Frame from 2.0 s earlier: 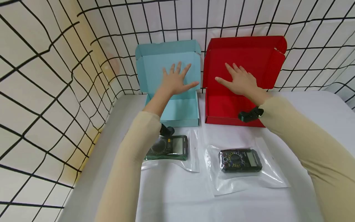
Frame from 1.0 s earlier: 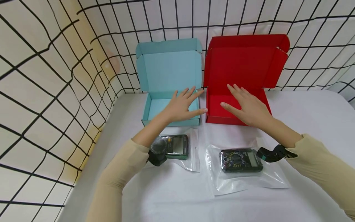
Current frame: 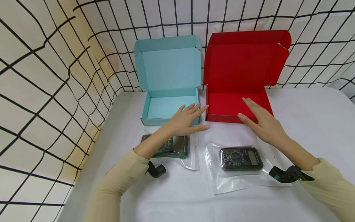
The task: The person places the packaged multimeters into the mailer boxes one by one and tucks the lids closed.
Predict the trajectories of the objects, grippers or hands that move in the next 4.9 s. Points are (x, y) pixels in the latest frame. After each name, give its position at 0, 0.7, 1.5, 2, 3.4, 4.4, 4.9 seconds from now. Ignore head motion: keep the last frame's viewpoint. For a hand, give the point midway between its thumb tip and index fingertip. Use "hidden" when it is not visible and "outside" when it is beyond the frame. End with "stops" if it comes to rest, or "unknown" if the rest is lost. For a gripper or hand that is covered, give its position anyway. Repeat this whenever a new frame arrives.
right hand: (243, 108) (253, 107) (265, 101) (271, 99) (269, 103) stops

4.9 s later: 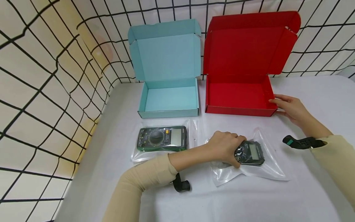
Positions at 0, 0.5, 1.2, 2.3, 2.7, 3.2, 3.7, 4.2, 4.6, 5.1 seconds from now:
small black multimeter in plastic bag: (242, 154) (239, 146) (234, 122) (235, 107) (234, 103) (234, 98) (233, 92) (235, 88) (236, 89) (237, 91)
left hand: (244, 153) (240, 145) (235, 121) (237, 106) unknown

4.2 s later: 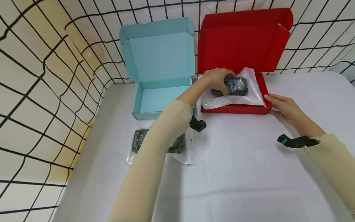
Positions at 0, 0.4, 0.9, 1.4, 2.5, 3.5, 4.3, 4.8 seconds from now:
left hand: (234, 86) (235, 87) (237, 90) (235, 91) (218, 71) (209, 53) (211, 63) (215, 66)
right hand: (267, 95) (267, 94) (268, 94) (268, 94) (268, 95) (286, 54) (275, 58) (273, 61)

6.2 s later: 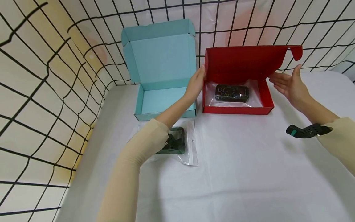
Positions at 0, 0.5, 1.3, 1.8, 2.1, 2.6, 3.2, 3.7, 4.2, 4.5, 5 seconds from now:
red mailer box: (240, 80) (240, 80) (240, 80) (240, 80) (239, 93) stops
left hand: (207, 66) (207, 72) (209, 74) (209, 85) (209, 88) (210, 92) (209, 94) (210, 93) (215, 102) stops
right hand: (283, 69) (285, 72) (288, 76) (281, 88) (279, 91) (277, 94) stops

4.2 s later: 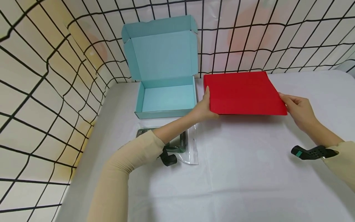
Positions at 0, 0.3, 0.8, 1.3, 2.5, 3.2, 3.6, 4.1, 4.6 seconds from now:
left hand: (216, 101) (216, 101) (215, 101) (214, 101) (214, 103) (213, 104) (214, 108) stops
right hand: (281, 94) (282, 94) (282, 94) (281, 95) (277, 98) (279, 101) (279, 105) stops

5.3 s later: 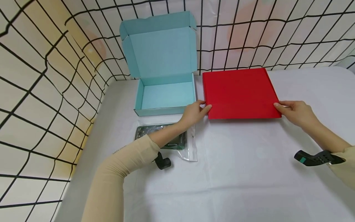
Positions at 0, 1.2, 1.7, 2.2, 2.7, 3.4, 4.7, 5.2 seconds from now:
left hand: (211, 105) (210, 96) stops
right hand: (278, 103) (274, 100) (274, 101) (274, 103) (275, 104) (274, 105) (272, 104) (272, 93)

